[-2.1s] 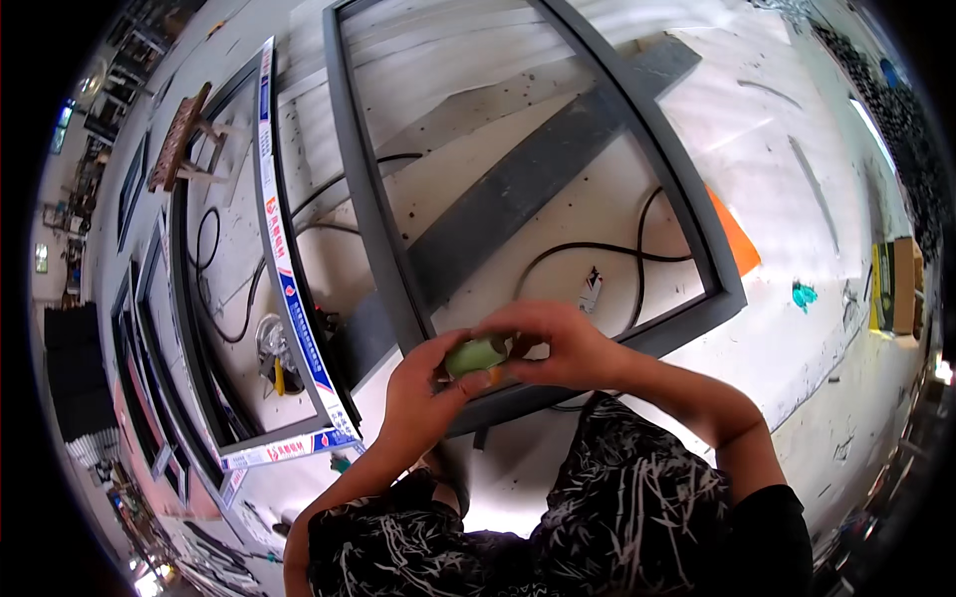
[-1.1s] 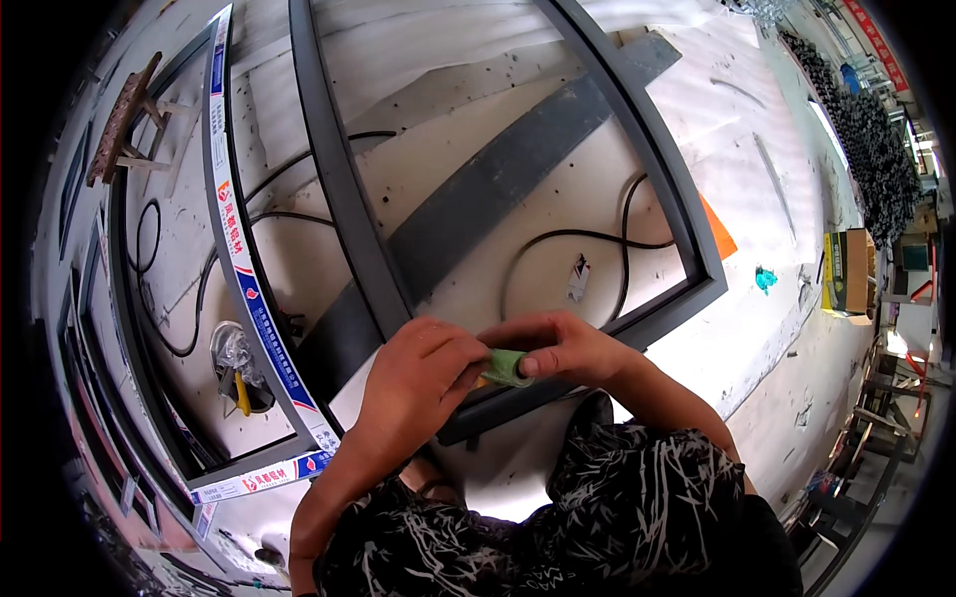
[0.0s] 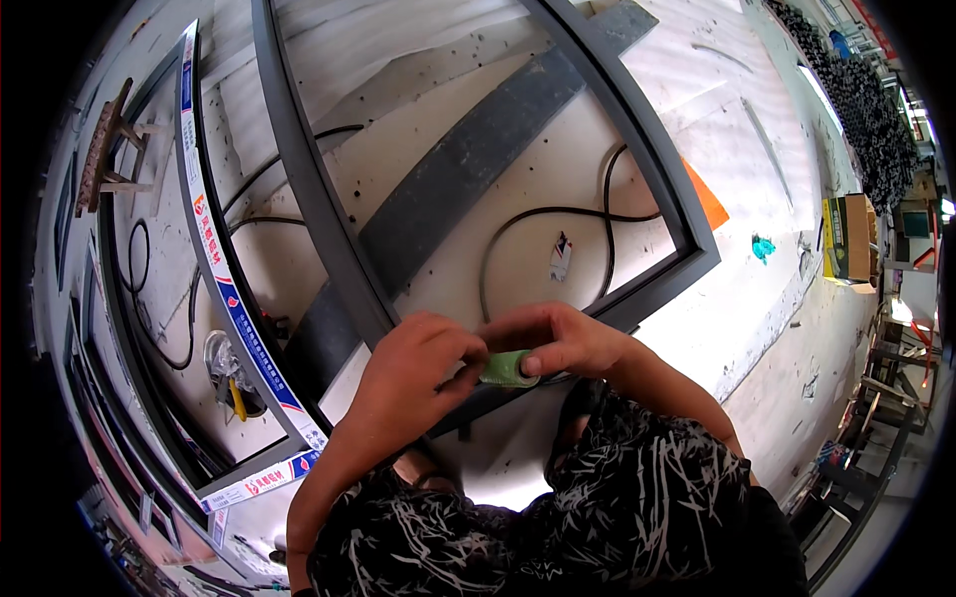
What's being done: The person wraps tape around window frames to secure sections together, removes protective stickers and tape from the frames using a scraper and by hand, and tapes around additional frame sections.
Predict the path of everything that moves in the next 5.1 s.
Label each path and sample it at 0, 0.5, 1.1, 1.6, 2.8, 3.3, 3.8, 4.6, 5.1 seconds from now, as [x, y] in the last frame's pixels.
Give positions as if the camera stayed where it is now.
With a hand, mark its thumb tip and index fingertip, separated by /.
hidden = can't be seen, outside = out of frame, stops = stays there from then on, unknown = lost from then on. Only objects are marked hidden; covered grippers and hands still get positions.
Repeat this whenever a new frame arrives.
green roll of clear wrapping tape: [508, 369] [511, 349] [514, 267] [426, 296] [480, 308] [445, 322] [433, 339] [408, 374] [444, 336]
left hand: [471, 375]/[477, 357] [462, 383]/[465, 371] [385, 359]/[397, 352] [355, 357]/[359, 350] [378, 389]/[382, 386] [403, 359]/[408, 352] [413, 373]/[402, 354] [410, 363]/[397, 349] [388, 372]/[396, 363]
right hand: [524, 370]/[478, 343] [533, 349]/[483, 322] [534, 260]/[512, 242] [422, 284]/[429, 296] [470, 320]/[472, 314] [443, 331]/[446, 310] [432, 333]/[425, 345] [428, 360]/[432, 327] [450, 347]/[439, 322]

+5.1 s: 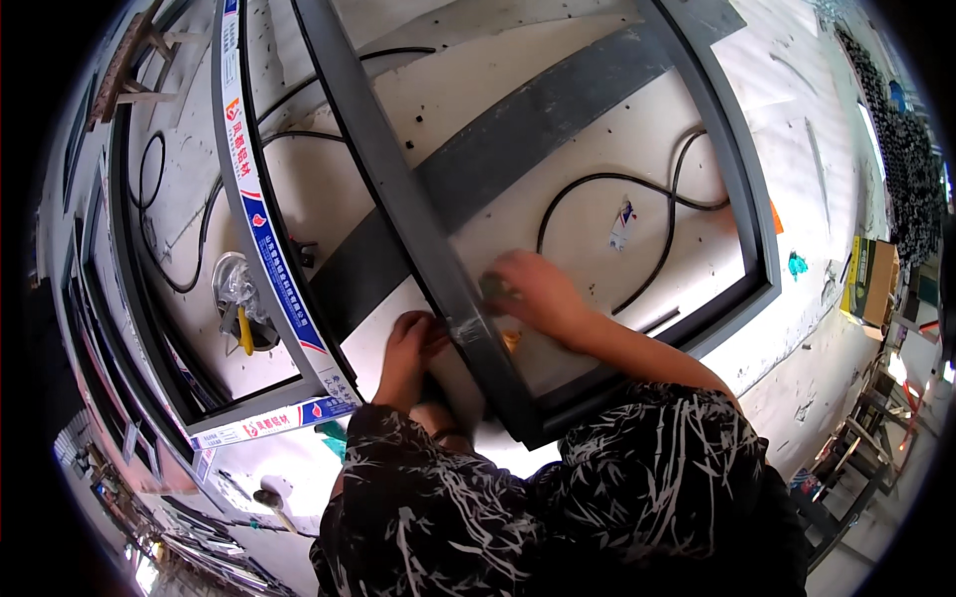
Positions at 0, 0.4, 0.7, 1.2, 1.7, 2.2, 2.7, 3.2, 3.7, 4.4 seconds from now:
green roll of clear wrapping tape: [494, 287] [526, 277] [489, 273] [451, 300] [413, 329] [459, 334] [511, 265] [476, 280] [417, 322] [487, 339]
left hand: [422, 317]/[430, 308] [441, 289]/[472, 288] [447, 292]/[476, 291] [440, 320]/[434, 310] [410, 327]/[402, 324] [433, 340]/[443, 331] [433, 300]/[451, 293] [436, 294]/[450, 285] [408, 317]/[420, 311] [457, 337]/[457, 324]
right hand: [499, 300]/[491, 271] [517, 294]/[513, 261] [492, 288]/[485, 260] [474, 307]/[453, 293] [492, 289]/[479, 279] [448, 350]/[442, 315] [497, 293]/[507, 263] [476, 298]/[461, 286] [478, 284]/[475, 267] [474, 359]/[481, 322]

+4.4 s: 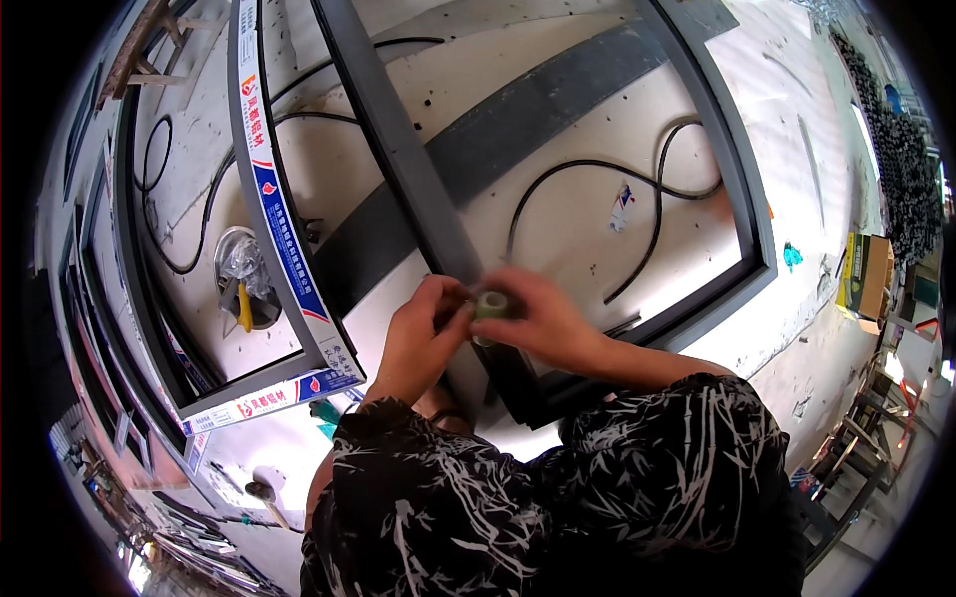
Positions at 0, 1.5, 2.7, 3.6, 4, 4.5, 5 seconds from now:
green roll of clear wrapping tape: [491, 307] [596, 248] [676, 177] [771, 105] [765, 115] [761, 119] [708, 102]
looped black rubber strip: [621, 167] [621, 167] [621, 167] [627, 222] [738, 162] stops
left hand: [462, 304]/[462, 293] [539, 211]/[543, 208] [641, 152]/[637, 139] [692, 266]/[696, 255] [715, 111]/[716, 128] [689, 106]/[690, 108] [642, 124]/[639, 125]
right hand: [478, 326]/[485, 291] [623, 204]/[571, 212] [702, 164]/[646, 155] [768, 103]/[758, 101] [770, 109]/[747, 102] [760, 109]/[742, 96] [709, 93]/[699, 93]

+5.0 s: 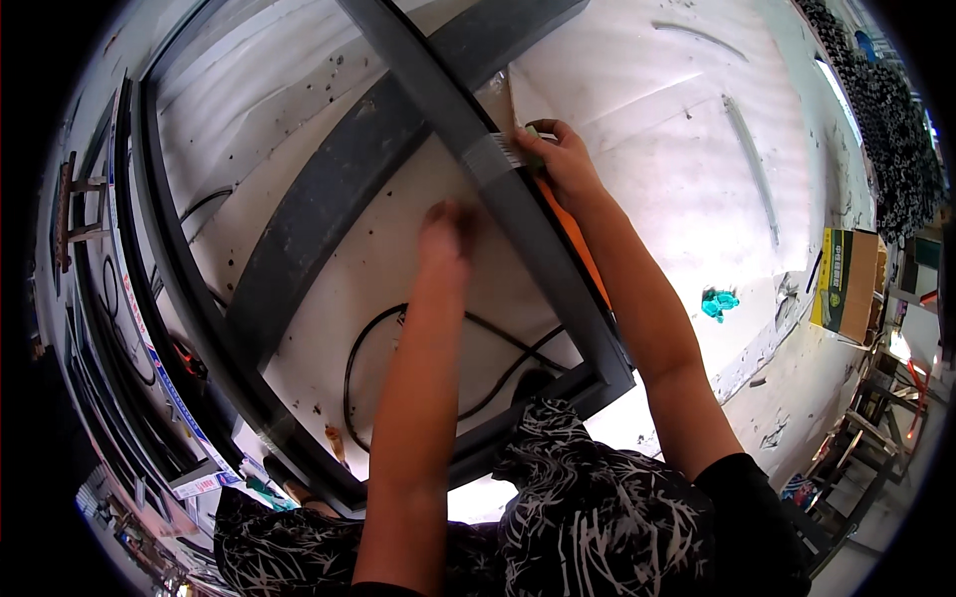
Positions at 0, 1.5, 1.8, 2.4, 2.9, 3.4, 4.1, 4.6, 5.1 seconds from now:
green roll of clear wrapping tape: [532, 139] [472, 192] [469, 189] [437, 208] [413, 214] [509, 172] [529, 148] [505, 152] [465, 161]
left hand: [448, 199]/[453, 197] [484, 215]/[466, 170] [485, 211]/[461, 171] [451, 215]/[449, 198] [428, 233]/[415, 196] [522, 202]/[494, 145] [479, 206]/[480, 178] [480, 209]/[472, 177] [477, 193]/[445, 174]
right hand: [519, 130]/[525, 126] [507, 133]/[486, 172] [507, 130]/[497, 154] [474, 207]/[475, 206] [473, 205]/[476, 193] [523, 153]/[501, 161] [519, 152]/[530, 138] [509, 167]/[500, 160] [472, 190]/[472, 160]

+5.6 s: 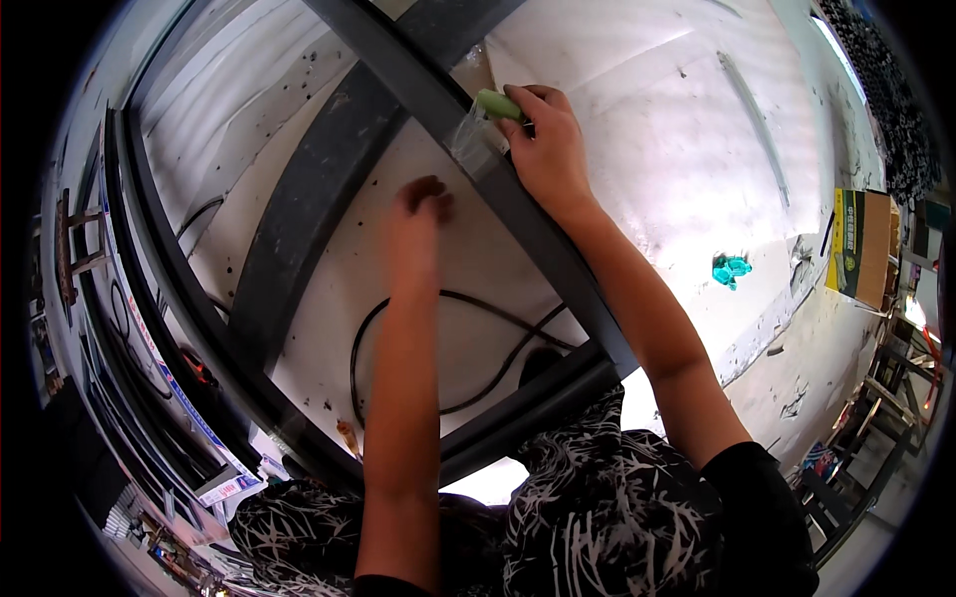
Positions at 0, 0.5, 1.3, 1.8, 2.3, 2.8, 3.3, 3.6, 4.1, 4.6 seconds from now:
green roll of clear wrapping tape: [500, 106] [517, 113] [410, 190] [482, 154] [608, 155] [728, 171] [769, 220] [581, 214] [294, 401] [231, 469]
window frame with printed protective stickers: [130, 336] [130, 336] [130, 336] [130, 336] [130, 336] [130, 336] [130, 336] [130, 336] [130, 336] [160, 370]
left hand: [430, 193]/[431, 172] [468, 188]/[461, 161] [435, 184]/[406, 180] [494, 215]/[445, 144] [542, 127]/[533, 108] [543, 147]/[529, 132] [630, 243]/[612, 236] [315, 303]/[319, 288] [268, 491]/[233, 479] [242, 475]/[226, 467]
right hand: [507, 118]/[507, 93] [513, 114]/[527, 90] [529, 127]/[519, 120] [468, 176]/[466, 143] [551, 117]/[539, 115] [700, 137]/[712, 127] [708, 177]/[731, 162] [527, 214]/[540, 195] [293, 409]/[282, 388] [241, 476]/[227, 469]

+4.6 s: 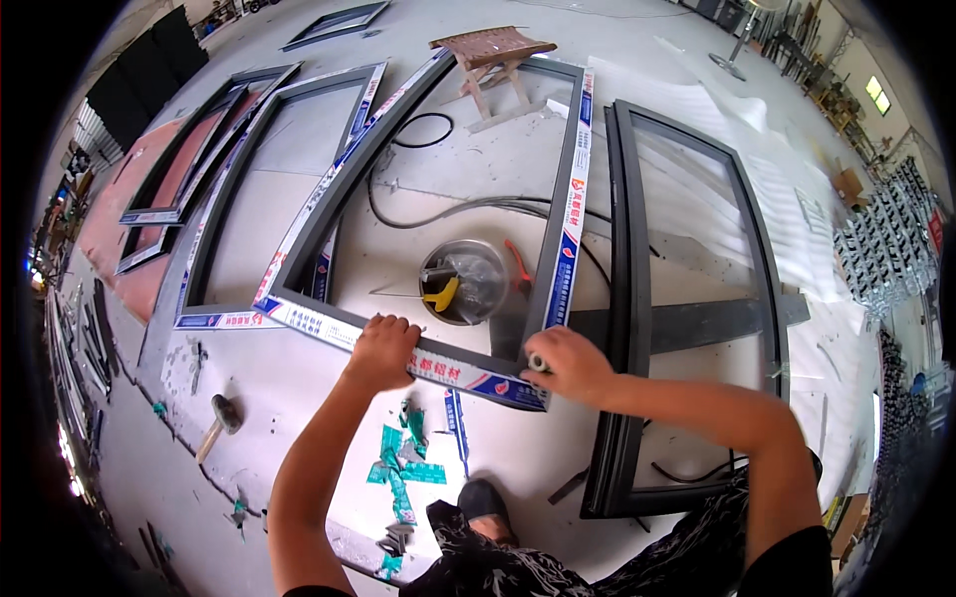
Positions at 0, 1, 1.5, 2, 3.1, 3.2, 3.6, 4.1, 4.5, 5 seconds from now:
green roll of clear wrapping tape: [538, 361] [579, 353] [582, 350] [552, 365] [528, 369] [529, 368] [536, 361] [602, 321] hidden hidden
window frame with printed protective stickers: [444, 209] [467, 245] [461, 255] stops
left hand: [411, 366]/[412, 340] [426, 481]/[427, 438] [572, 371]/[576, 346] [542, 386]/[544, 352] [511, 386]/[512, 373] [510, 387]/[511, 374] [522, 394]/[524, 378] [508, 373]/[507, 373] [536, 251]/[540, 252] [555, 271]/[556, 276]
right hand: [526, 377]/[535, 356] [568, 337]/[562, 346] [597, 333]/[570, 334] [574, 350]/[556, 351] [548, 362]/[530, 359] [549, 363]/[531, 360] [554, 352]/[540, 354] [623, 311]/[610, 311] [606, 247]/[616, 266] [603, 266]/[611, 273]

